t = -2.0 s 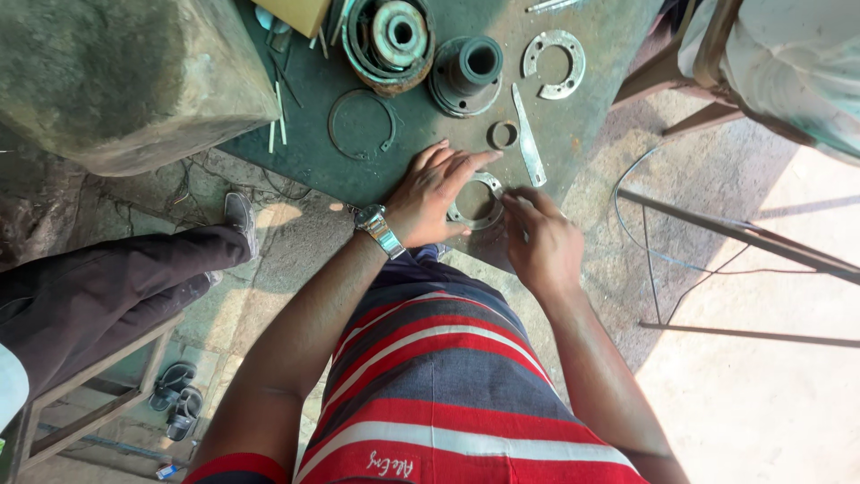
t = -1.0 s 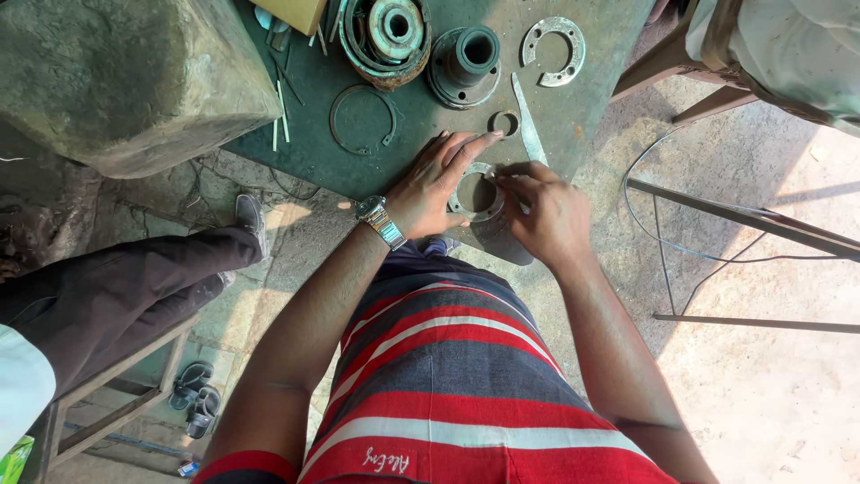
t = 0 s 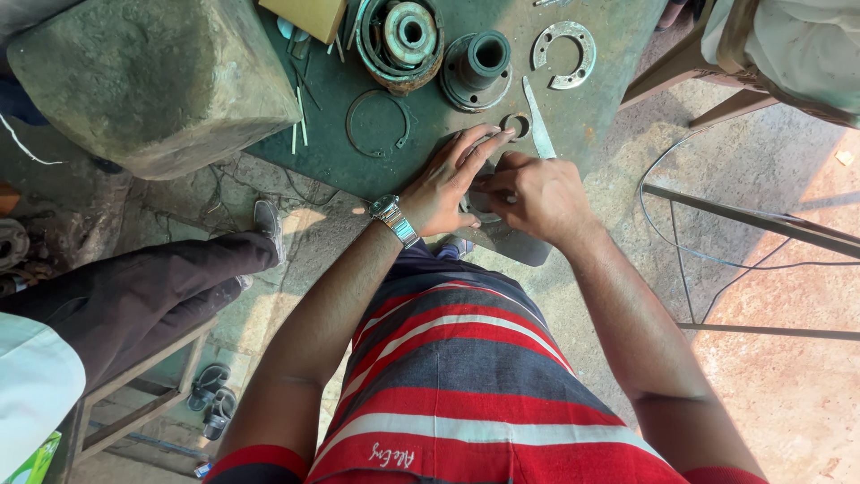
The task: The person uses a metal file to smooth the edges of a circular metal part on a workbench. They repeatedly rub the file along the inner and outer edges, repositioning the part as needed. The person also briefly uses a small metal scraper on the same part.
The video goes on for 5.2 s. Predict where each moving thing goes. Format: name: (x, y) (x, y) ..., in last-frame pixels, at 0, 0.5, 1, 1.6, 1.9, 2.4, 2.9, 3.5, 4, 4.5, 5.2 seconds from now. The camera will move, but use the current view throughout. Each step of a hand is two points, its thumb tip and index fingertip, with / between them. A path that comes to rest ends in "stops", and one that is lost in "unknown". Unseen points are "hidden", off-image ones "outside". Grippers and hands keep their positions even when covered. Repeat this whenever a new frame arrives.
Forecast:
short dark flat metal file: hidden hidden hidden hidden (491, 213) (493, 214) hidden hidden hidden (519, 242) (517, 213)
left hand: (479, 229)/(506, 132) (477, 229)/(506, 133) (482, 229)/(506, 132) (481, 228)/(499, 130) (482, 225)/(500, 129) (482, 227)/(498, 130) (480, 226)/(498, 131) (481, 227)/(499, 129) (494, 231)/(495, 161) (483, 236)/(482, 172) (485, 240)/(490, 177)
right hand: (493, 204)/(484, 188) (491, 203)/(486, 185) (488, 212)/(483, 184) (491, 194)/(492, 175) (487, 199)/(490, 178) (488, 195)/(488, 175) (485, 199)/(484, 177) (493, 200)/(490, 181) (526, 243)/(531, 211) (514, 249)/(515, 216) (518, 228)/(517, 205)

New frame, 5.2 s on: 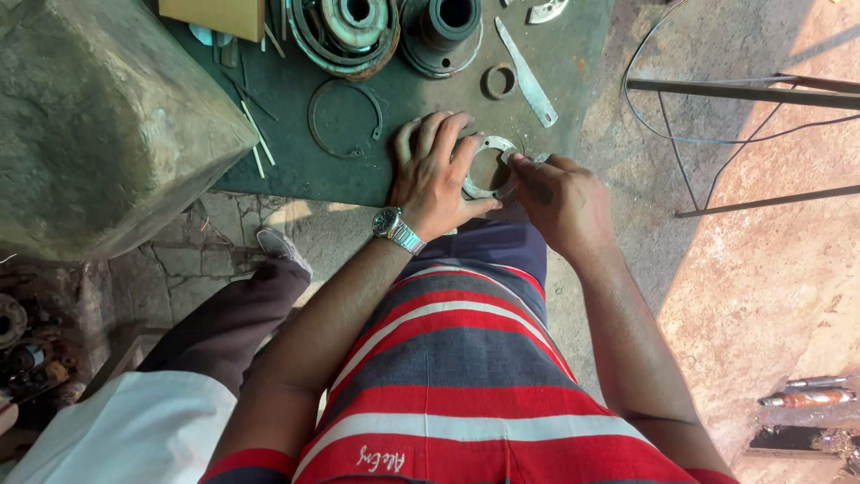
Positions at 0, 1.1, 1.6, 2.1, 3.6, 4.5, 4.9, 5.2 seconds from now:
short dark flat metal file: (519, 169) (511, 152) (529, 188) (524, 188) (523, 179) (527, 198) (515, 185) (508, 173)
left hand: (490, 205)/(481, 138) (488, 196)/(471, 129) (487, 184)/(488, 105) (493, 196)/(501, 114) (490, 196)/(498, 112) (493, 211)/(491, 124) (485, 200)/(488, 124) (481, 197)/(484, 124)
right hand: (523, 186)/(517, 161) (515, 165)/(504, 138) (531, 198)/(527, 169) (521, 200)/(518, 182) (519, 191)/(511, 173) (526, 212)/(520, 195) (517, 198)/(509, 184) (509, 190)/(502, 174)

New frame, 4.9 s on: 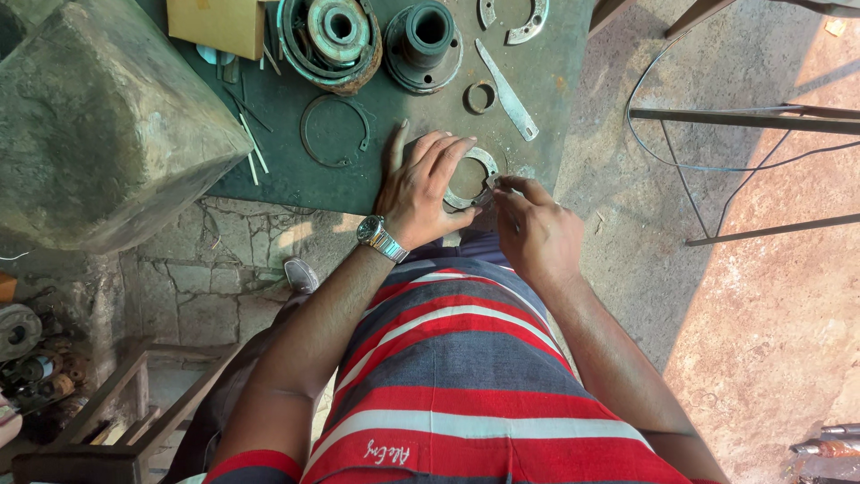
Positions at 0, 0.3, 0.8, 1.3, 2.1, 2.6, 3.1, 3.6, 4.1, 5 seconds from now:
short dark flat metal file: (501, 198) (494, 187) (498, 184) (492, 172) (500, 199) (509, 203) (505, 194) (501, 192) (521, 196) (506, 197)
right hand: (503, 211)/(496, 197) (496, 203)/(488, 187) (497, 190)/(488, 175) (493, 180)/(487, 162) (498, 211)/(494, 193) (505, 207)/(496, 188) (507, 205)/(498, 190) (501, 196)/(492, 181) (526, 211)/(517, 195) (505, 201)/(496, 186)

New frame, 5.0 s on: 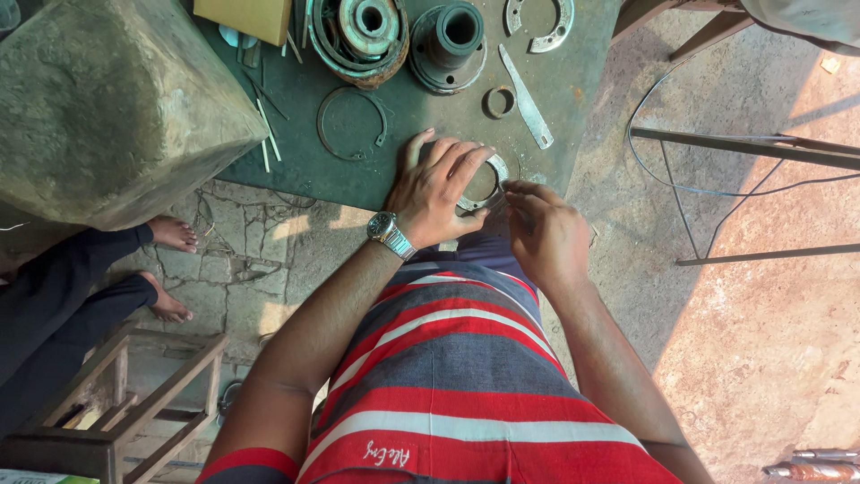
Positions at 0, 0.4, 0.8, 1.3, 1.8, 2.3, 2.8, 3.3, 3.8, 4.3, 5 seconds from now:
flat metal ring with bolt holes: (480, 181) (477, 181) (477, 183) (479, 185) (479, 185) (478, 179) (490, 160) (478, 177) (471, 148) (472, 158) (471, 165)
short dark flat metal file: (515, 204) (513, 189) (513, 187) (512, 218) (512, 197) (532, 199) (570, 205) (551, 214) (496, 191) (492, 191) (475, 205)
left hand: (479, 216)/(489, 148) (479, 215)/(490, 149) (479, 217)/(487, 152) (473, 220)/(504, 151) (474, 215)/(498, 145) (474, 211)/(491, 155) (490, 159)/(482, 156) (496, 177)/(483, 174) (494, 135)/(467, 148) (488, 145)/(465, 151) (483, 160)/(484, 154)
right hand: (514, 208)/(505, 193) (514, 200)/(505, 184) (508, 193)/(500, 175) (509, 227)/(505, 205) (511, 206)/(505, 188) (525, 205)/(525, 185) (555, 208)/(565, 188) (547, 220)/(544, 201) (501, 210)/(505, 176) (485, 199)/(485, 177) (476, 212)/(479, 193)

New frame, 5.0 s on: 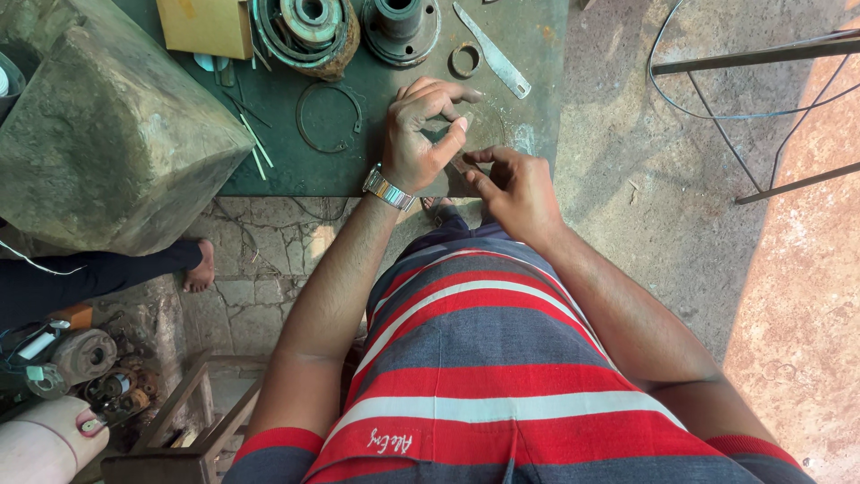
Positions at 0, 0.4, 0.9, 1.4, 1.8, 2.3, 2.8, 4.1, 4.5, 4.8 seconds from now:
flat metal ring with bolt holes: (450, 129) (446, 131) (452, 132) (452, 126) (456, 128) (466, 91) hidden (471, 108) (471, 115) (469, 108)
short dark flat metal file: (469, 171) (462, 170) (482, 168) (478, 158) (482, 168) (489, 136) (501, 135) (482, 150) (479, 161) (489, 149)
left hand: (461, 121)/(460, 115) (448, 119)/(449, 122) (464, 129)/(466, 122) (466, 118)/(460, 121) (474, 121)/(461, 125) (488, 81)/(467, 89) (547, 63)/(498, 82) (474, 93)/(485, 103) (474, 98)/(484, 105) (471, 82)/(486, 86)
right hand: (471, 177)/(471, 159) (464, 180)/(465, 161) (476, 178)/(476, 156) (481, 179)/(481, 156) (478, 180)/(481, 158) (497, 149)/(488, 119) (500, 151)/(493, 117) (483, 169)/(478, 139) (483, 174)/(478, 142) (493, 165)/(481, 135)

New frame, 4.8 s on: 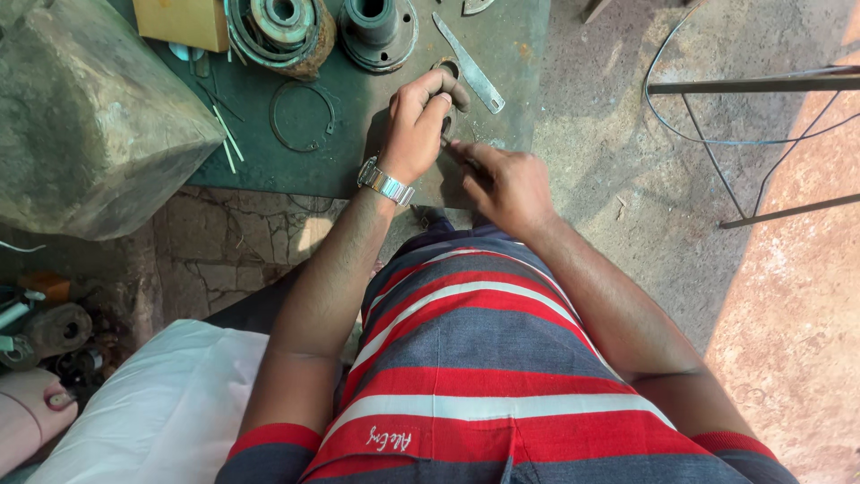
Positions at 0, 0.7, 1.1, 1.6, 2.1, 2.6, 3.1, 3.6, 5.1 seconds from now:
flat metal ring with bolt holes: (446, 118) hidden hidden (446, 93) (435, 129) (431, 133) (433, 130) (441, 121) (420, 129)
short dark flat metal file: (465, 160) (478, 150) (467, 160) (471, 130) (471, 135) (457, 151) (457, 148) (464, 140) (490, 147)
left hand: (449, 93)/(463, 97) (449, 87)/(458, 80) (441, 85)/(451, 80) (454, 91)/(456, 69) (438, 139)/(428, 132) (429, 140)/(422, 130) (425, 139)/(419, 130) (425, 144)/(431, 102) (417, 141)/(412, 121)
right hand: (468, 176)/(457, 146) (476, 159)/(464, 134) (467, 161)/(452, 146) (476, 148)/(469, 117) (476, 157)/(471, 126) (461, 169)/(463, 143) (462, 168)/(463, 141) (472, 162)/(469, 131) (497, 160)/(493, 130)

